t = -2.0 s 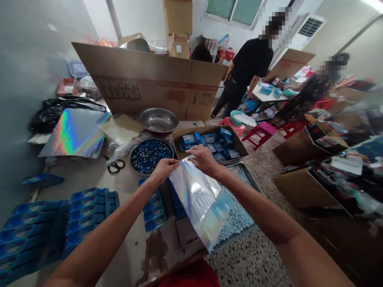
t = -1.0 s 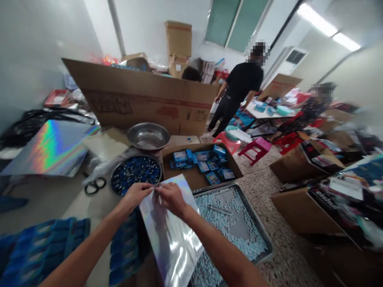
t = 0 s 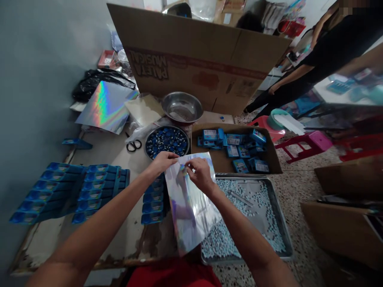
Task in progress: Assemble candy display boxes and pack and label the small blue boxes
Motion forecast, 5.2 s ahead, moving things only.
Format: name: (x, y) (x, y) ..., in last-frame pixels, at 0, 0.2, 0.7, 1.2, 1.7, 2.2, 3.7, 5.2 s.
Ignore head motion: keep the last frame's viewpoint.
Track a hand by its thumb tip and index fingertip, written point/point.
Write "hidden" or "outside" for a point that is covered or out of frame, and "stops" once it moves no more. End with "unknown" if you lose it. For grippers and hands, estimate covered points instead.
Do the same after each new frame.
holographic sticker sheet: (191, 201) (192, 195) (200, 195) stops
holographic sticker strip: (186, 166) (197, 176) (166, 207) (33, 193) (32, 175) (54, 168) (58, 166) (58, 166)
holographic sticker strip: hidden hidden (195, 241) (54, 209) (47, 192) (69, 179) (31, 184) (52, 175)
left hand: (181, 161)/(181, 160) (183, 162)/(183, 160) (160, 158)/(165, 155) (13, 203)/(51, 190) (22, 173)/(28, 177) (48, 166)/(49, 169) (26, 183)/(33, 181) unknown
right hand: (187, 167)/(186, 168) (199, 178)/(199, 179) (165, 204)/(170, 204) (32, 189)/(56, 188) (37, 173)/(50, 176) (61, 168)/(66, 171) (29, 181)/(44, 179) (141, 182)/(142, 180)

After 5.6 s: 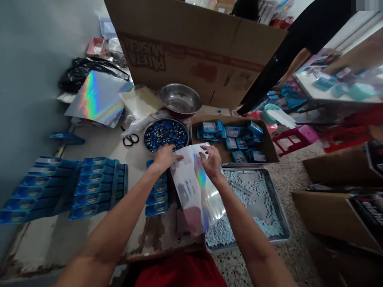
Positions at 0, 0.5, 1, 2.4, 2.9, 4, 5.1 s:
holographic sticker strip: hidden hidden hidden hidden (195, 156) (2, 195) (33, 183)
holographic sticker strip: hidden hidden hidden hidden (202, 170) (23, 208) hidden
left hand: (183, 156)/(179, 151) (186, 151)/(184, 148) (184, 147)/(186, 147) (190, 148)/(191, 150) (181, 140)/(182, 141) outside (30, 181)/(28, 184)
right hand: (201, 153)/(199, 147) (198, 148)/(194, 142) (198, 146)/(191, 141) (195, 158)/(191, 153) (193, 156)/(195, 158) (21, 188)/(34, 191) (38, 180)/(50, 176)

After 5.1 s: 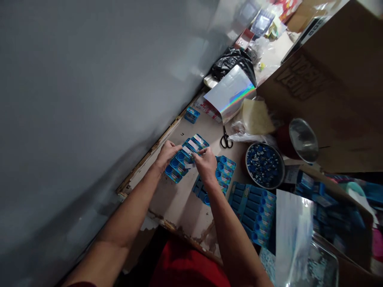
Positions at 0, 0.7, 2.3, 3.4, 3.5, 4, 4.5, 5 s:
holographic sticker sheet: (294, 238) (294, 238) (294, 238) (293, 243) (292, 243) (286, 239) (289, 239) (289, 239)
holographic sticker strip: hidden hidden hidden hidden hidden (334, 229) outside (280, 223)
holographic sticker strip: hidden hidden hidden hidden hidden hidden (381, 270) (278, 225)
left hand: (184, 146)/(178, 146) (179, 160)/(175, 161) (274, 194)/(271, 191) (315, 204)/(310, 202) (315, 203)/(310, 202) (315, 204)/(310, 204) (347, 217)/(329, 219) (270, 212)/(263, 202)
right hand: (194, 152)/(200, 153) (187, 156)/(195, 158) (284, 219)/(282, 216) (334, 213)/(331, 204) (326, 211)/(323, 202) (329, 229)/(327, 227) outside/(372, 253) (292, 227)/(281, 225)

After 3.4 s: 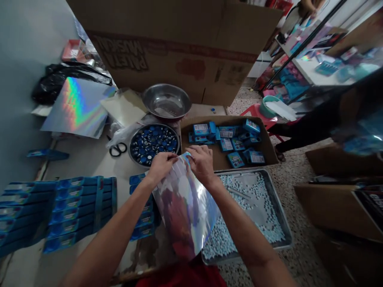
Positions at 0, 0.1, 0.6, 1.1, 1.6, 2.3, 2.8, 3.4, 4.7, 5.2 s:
holographic sticker strip: hidden hidden (188, 172) (175, 179) (63, 232) outside outside outside stops
holographic sticker strip: hidden hidden hidden (186, 194) (107, 221) (12, 254) (14, 253) hidden outside outside
left hand: (178, 158)/(180, 158) (177, 158)/(180, 158) (175, 159)/(178, 160) (157, 164)/(172, 169) (48, 232)/(53, 222) outside outside outside outside outside
right hand: (189, 155)/(186, 149) (184, 159)/(180, 153) (187, 175)/(186, 174) (179, 180)/(186, 181) (55, 237)/(76, 232) outside outside/(3, 241) outside outside outside

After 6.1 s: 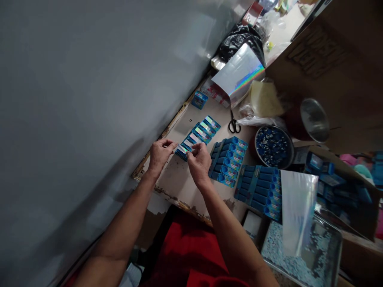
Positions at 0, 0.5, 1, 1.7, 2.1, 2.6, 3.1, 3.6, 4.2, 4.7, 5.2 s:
holographic sticker sheet: (298, 211) (298, 211) (298, 211) (291, 215) (291, 218) (292, 216) (291, 217) (292, 217) (293, 213) stops
holographic sticker strip: hidden hidden hidden hidden hidden hidden hidden (329, 195) (373, 213) (320, 206) (244, 142)
holographic sticker strip: hidden hidden hidden hidden hidden hidden (353, 209) (356, 210) (354, 223) (352, 238) hidden
right hand: (191, 153)/(193, 148) (190, 151)/(195, 144) (324, 201)/(318, 198) (347, 194)/(346, 187) (336, 193)/(334, 182) (339, 195)/(341, 185) (332, 199)/(328, 192) (334, 197)/(330, 194) outside/(378, 221) (331, 209)/(318, 208) (255, 144)/(250, 148)

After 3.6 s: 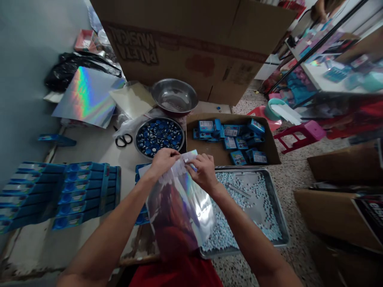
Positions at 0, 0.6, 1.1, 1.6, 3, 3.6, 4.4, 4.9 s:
holographic sticker strip: (189, 163) (185, 170) (138, 197) (63, 174) (80, 168) stops
holographic sticker strip: (194, 169) (174, 192) (150, 218) hidden hidden (38, 191) (65, 180) (80, 176)
left hand: (180, 156)/(181, 158) (172, 150)/(185, 160) (118, 195)/(126, 193) (46, 176)/(51, 178) unknown
right hand: (187, 165)/(187, 163) (188, 173)/(193, 175) (141, 196)/(151, 195) (61, 173)/(75, 174) (80, 165)/(94, 163) (30, 171)/(56, 172) (74, 176)/(82, 171) (90, 175)/(96, 167)

